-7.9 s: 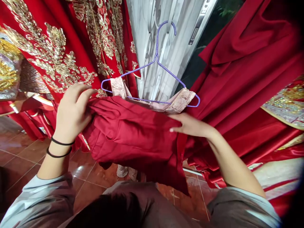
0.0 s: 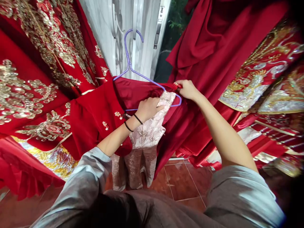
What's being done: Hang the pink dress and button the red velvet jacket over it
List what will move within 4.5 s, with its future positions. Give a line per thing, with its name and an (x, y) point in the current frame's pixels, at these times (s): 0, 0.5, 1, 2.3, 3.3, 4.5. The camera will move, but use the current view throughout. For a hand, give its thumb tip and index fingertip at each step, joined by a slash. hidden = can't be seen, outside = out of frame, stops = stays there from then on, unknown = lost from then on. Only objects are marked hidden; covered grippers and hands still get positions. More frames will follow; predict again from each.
pink floral dress: (145, 136) (140, 146) (132, 165) stops
red velvet jacket: (105, 117) (116, 119) (120, 113) (130, 118) (130, 120) (131, 116)
left hand: (164, 106)/(158, 102) (151, 103)/(150, 103) (153, 105)/(155, 105) (116, 128)/(114, 121) (147, 102)/(143, 112) (121, 109)/(120, 108)
right hand: (179, 88)/(173, 86) (160, 128)/(161, 125) (138, 138)/(143, 128) (145, 125)/(145, 115) (136, 128)/(131, 123) (152, 151)/(154, 152)

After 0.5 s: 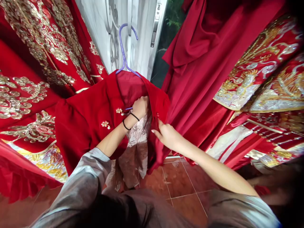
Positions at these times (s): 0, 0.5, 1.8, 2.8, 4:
pink floral dress: (137, 144) (128, 163) stops
red velvet jacket: (112, 117) (116, 112) (126, 116) (126, 118) (127, 115)
left hand: (147, 102)/(147, 102) (149, 103)/(151, 103) (112, 127)/(110, 120) (143, 100)/(139, 111) (117, 107)/(115, 107)
right hand: (156, 127)/(158, 123) (134, 136)/(139, 126) (141, 124)/(142, 114) (131, 126)/(127, 121) (149, 150)/(151, 150)

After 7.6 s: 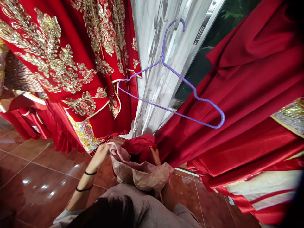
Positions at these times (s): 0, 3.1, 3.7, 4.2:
pink floral dress: (140, 174) (137, 158) (147, 144) (144, 137)

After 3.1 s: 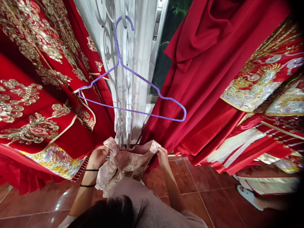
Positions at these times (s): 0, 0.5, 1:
pink floral dress: (128, 165) (128, 153) (121, 150)

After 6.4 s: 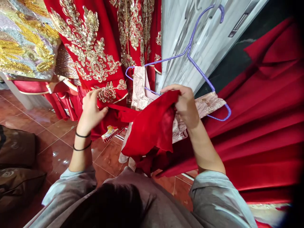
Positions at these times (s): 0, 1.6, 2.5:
red velvet jacket: (147, 130) (100, 127) (117, 117)
left hand: (114, 108)/(110, 95) (70, 107)/(76, 107) (135, 125)/(134, 111)
right hand: (166, 95)/(159, 93) (122, 120)/(123, 119) (113, 86)/(108, 87)

